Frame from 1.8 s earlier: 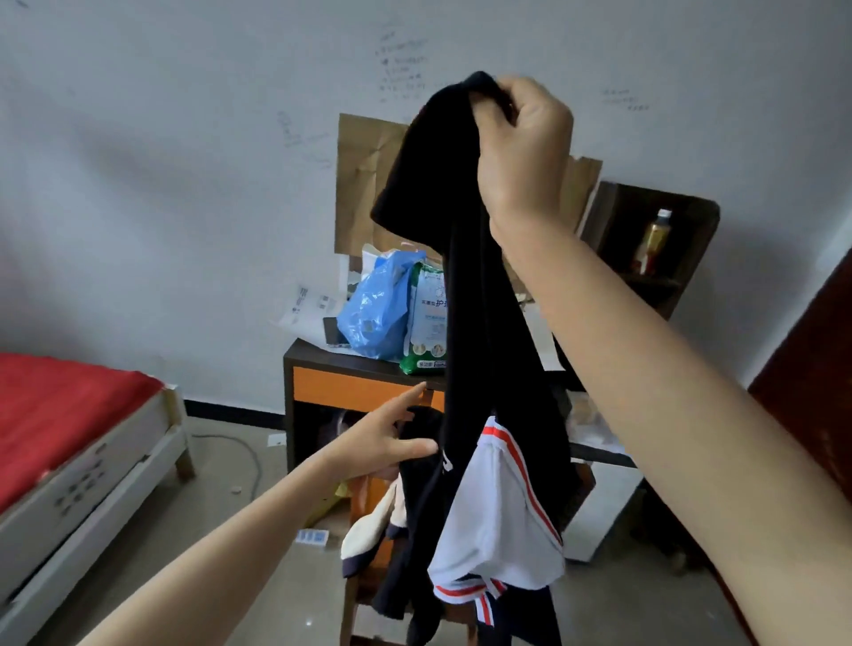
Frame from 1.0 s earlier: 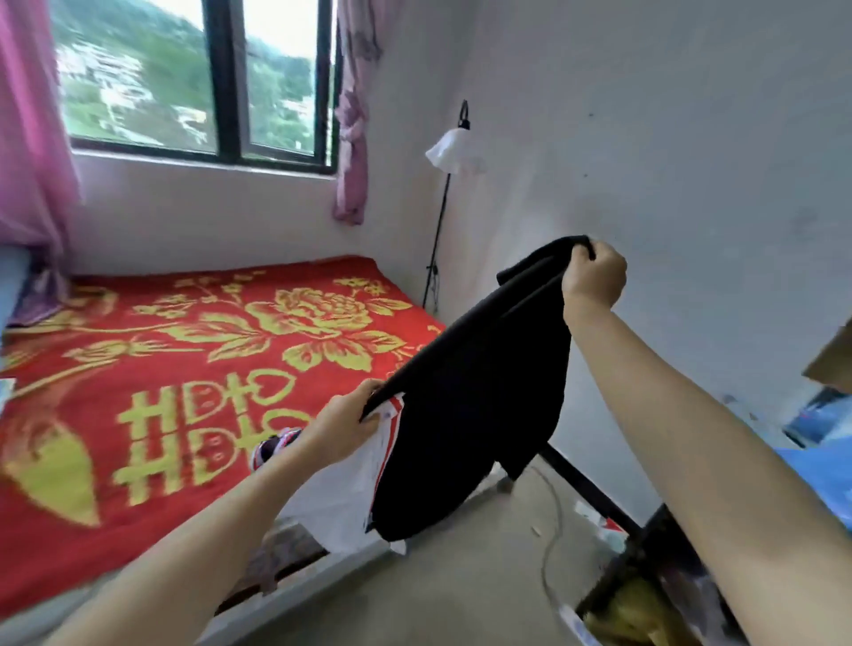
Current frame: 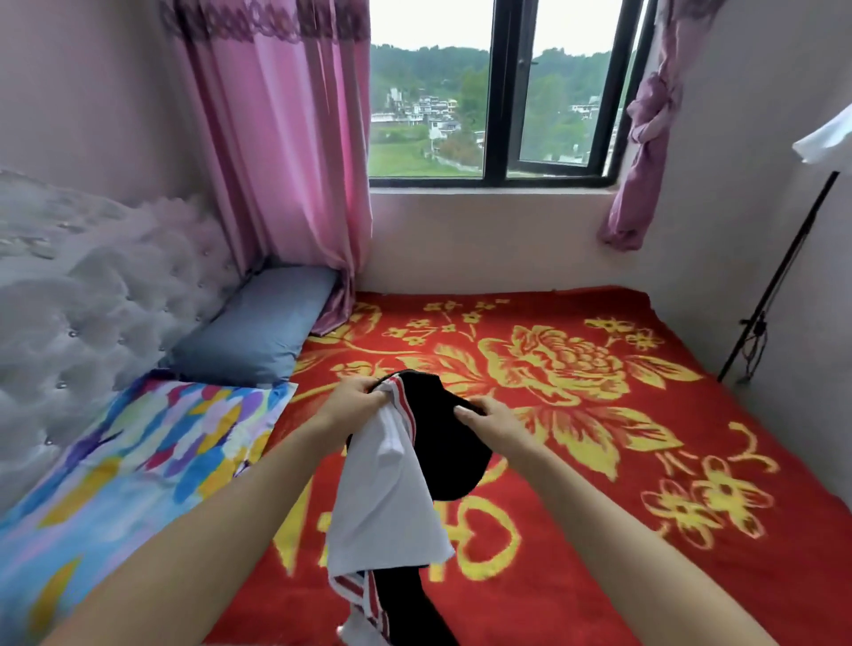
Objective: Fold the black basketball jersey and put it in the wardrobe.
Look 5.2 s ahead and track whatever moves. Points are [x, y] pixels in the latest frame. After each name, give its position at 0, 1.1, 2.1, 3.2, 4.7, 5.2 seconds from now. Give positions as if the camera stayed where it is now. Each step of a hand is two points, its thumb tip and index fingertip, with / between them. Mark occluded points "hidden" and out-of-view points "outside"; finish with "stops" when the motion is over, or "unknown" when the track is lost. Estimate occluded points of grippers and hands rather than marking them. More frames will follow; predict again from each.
black basketball jersey with white sleeves: [406, 486] [332, 379] [277, 444] [283, 440] [232, 380] [227, 411]
left hand: [398, 389]/[392, 405] [356, 393]/[335, 354] [310, 366]/[317, 364] [294, 344]/[290, 349] [228, 317]/[270, 313] [180, 274]/[174, 279]
right hand: [455, 407]/[460, 411] [333, 265]/[323, 275] [347, 408]/[361, 371] [331, 434]/[316, 436] [351, 448]/[390, 400] [327, 440]/[329, 420]

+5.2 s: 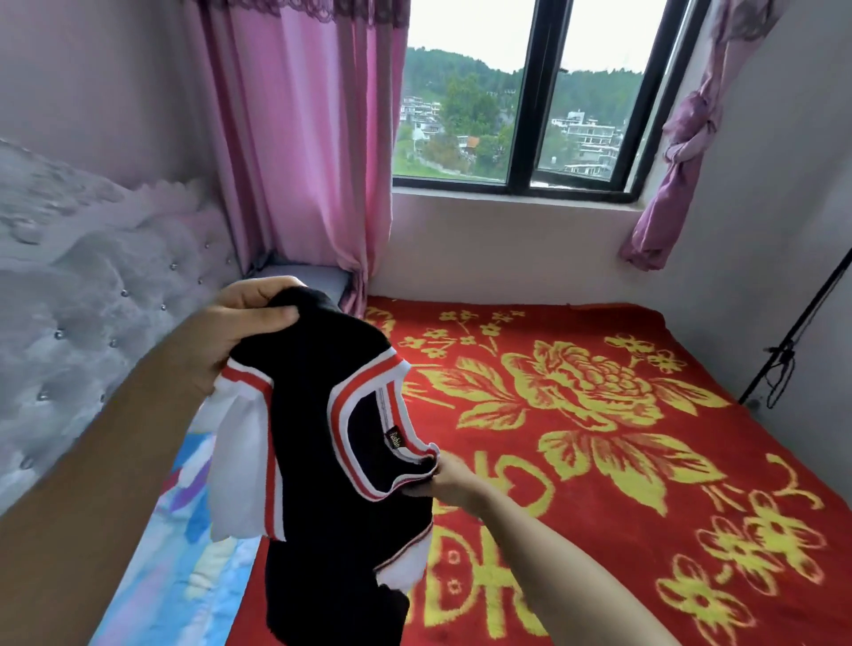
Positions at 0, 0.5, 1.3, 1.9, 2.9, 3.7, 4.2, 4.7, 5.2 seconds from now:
black basketball jersey with white sleeves: [326, 473] [458, 617] [542, 595] [463, 507] [471, 524] [472, 567] [471, 585] [479, 545] [488, 543]
left hand: [326, 304]/[324, 313] [236, 440]/[257, 442] [329, 412]/[362, 412] [392, 474]/[370, 460] outside/[372, 624] outside [429, 566]/[410, 536] [480, 533]/[462, 508] [500, 545]/[492, 516]
right hand: [411, 491]/[404, 464] [624, 456]/[636, 470] [692, 411]/[681, 414] [523, 470]/[537, 453] outside outside [593, 537]/[609, 540] [617, 502]/[624, 500] [633, 504]/[634, 511]

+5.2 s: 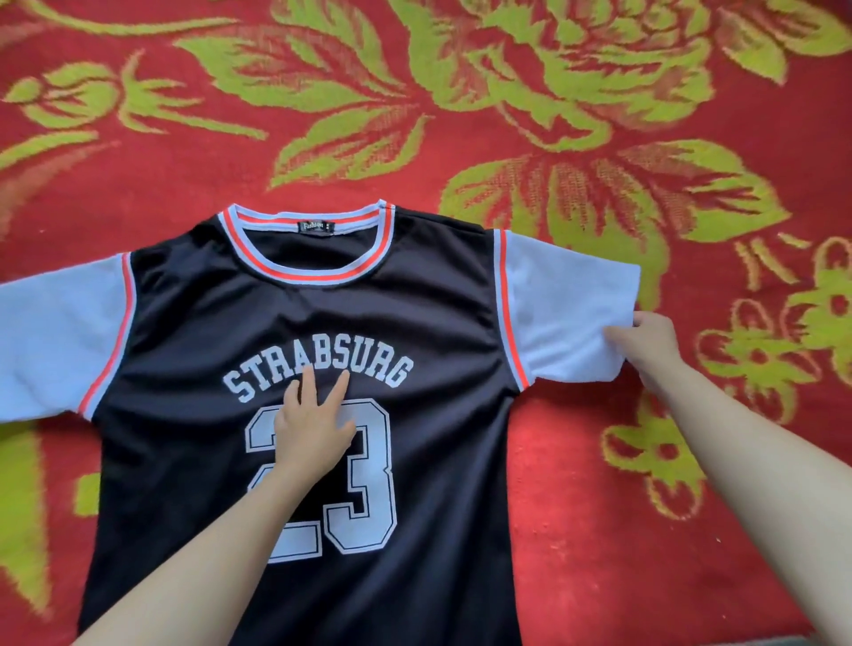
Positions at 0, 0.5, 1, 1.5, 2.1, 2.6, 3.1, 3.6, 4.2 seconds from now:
black basketball jersey with white sleeves: [313, 433] [310, 445] [318, 445] [314, 442] [282, 445] [314, 448] [317, 414] [323, 376] [273, 465]
left hand: [349, 413]/[340, 362] [294, 363]/[306, 352] [315, 363]/[301, 344] [46, 410]/[56, 415] [64, 335]/[85, 347] [236, 451]/[236, 405] [196, 300]/[177, 256] [202, 242]/[200, 235] [69, 371]/[94, 354]
right hand: [603, 325]/[600, 332] [385, 391]/[386, 366] [442, 432]/[455, 396] [319, 386]/[339, 338] [316, 385]/[340, 339] [351, 356]/[360, 325] [432, 258]/[439, 222] [453, 233]/[453, 233] [497, 344]/[492, 338]

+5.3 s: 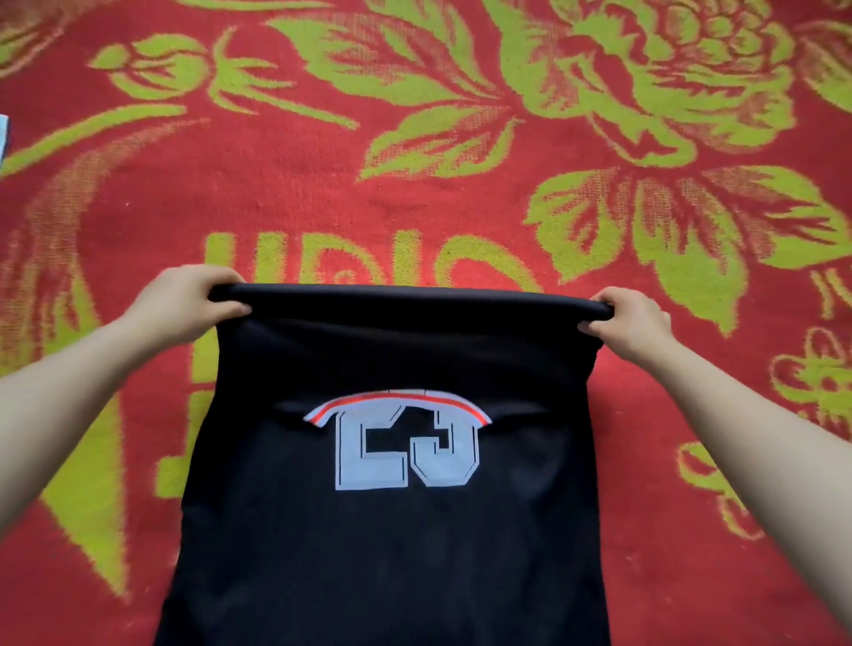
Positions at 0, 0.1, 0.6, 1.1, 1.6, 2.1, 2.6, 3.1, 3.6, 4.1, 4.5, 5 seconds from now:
black basketball jersey with white sleeves: [399, 466] [398, 468] [392, 542] [386, 559] [390, 548] [392, 497] [384, 558] [380, 559] [384, 553] [249, 583] [274, 533] [224, 558]
left hand: [245, 303]/[243, 286] [246, 308]/[244, 291] [212, 470]/[209, 430] [268, 485]/[253, 460] [260, 440]/[267, 358] [221, 393]/[223, 385] [163, 592]/[180, 567] [251, 617]/[249, 570] outside/[389, 606] outside/[65, 610] [225, 641]/[267, 552] [150, 585]/[204, 549]
right hand: [584, 318]/[584, 308] [583, 320]/[582, 310] [612, 485]/[603, 441] [548, 493]/[562, 491] [559, 437]/[553, 379] [592, 388]/[602, 388] [635, 581]/[626, 577] [568, 578]/[579, 535] [564, 566]/[575, 570] outside/[179, 584] outside/[317, 578] [331, 578]/[292, 556]

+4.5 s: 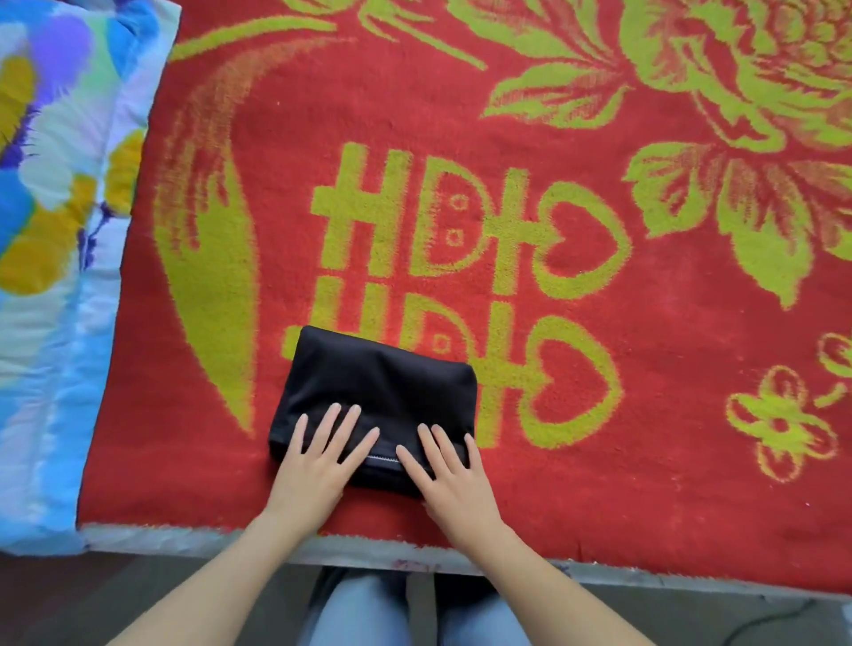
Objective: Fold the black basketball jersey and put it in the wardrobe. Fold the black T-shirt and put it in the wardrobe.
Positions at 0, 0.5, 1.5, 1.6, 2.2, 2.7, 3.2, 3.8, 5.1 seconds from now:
black basketball jersey with white sleeves: [377, 406] [380, 389] hidden hidden outside outside outside outside hidden
left hand: [323, 489]/[376, 416] [320, 399]/[349, 389] unknown
right hand: [434, 518]/[408, 450] [454, 426]/[424, 404] unknown

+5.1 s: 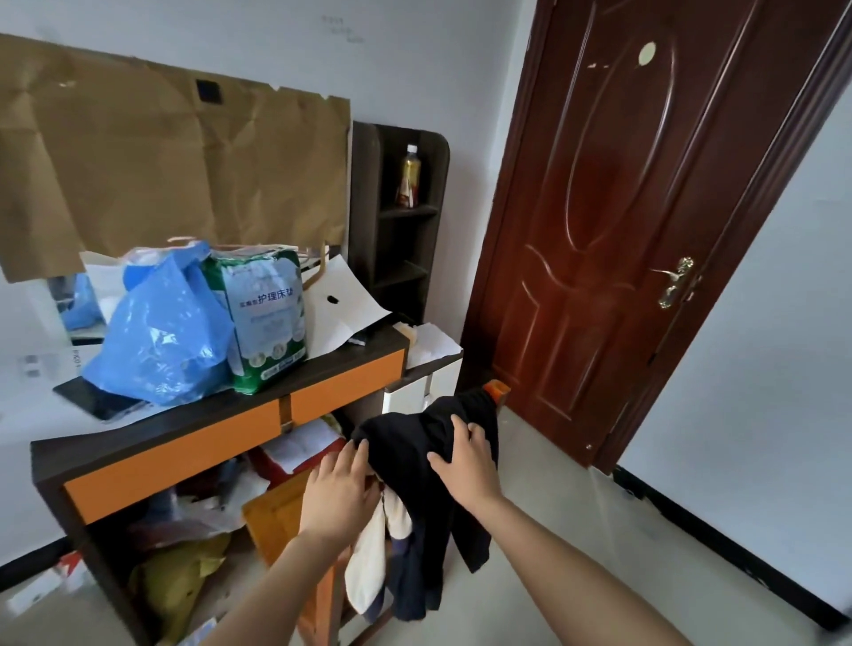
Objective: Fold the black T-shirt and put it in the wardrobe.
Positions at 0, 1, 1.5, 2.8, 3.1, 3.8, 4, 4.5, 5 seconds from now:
black T-shirt: [426, 486] [476, 425] [586, 372] [429, 606] outside hidden hidden hidden hidden
left hand: [374, 514]/[357, 463] [381, 486]/[360, 466] [425, 468]/[381, 433] outside/[374, 626] unknown
right hand: [430, 449]/[454, 411] [518, 326]/[521, 335] [652, 231]/[650, 234] [526, 470]/[522, 477] outside unknown

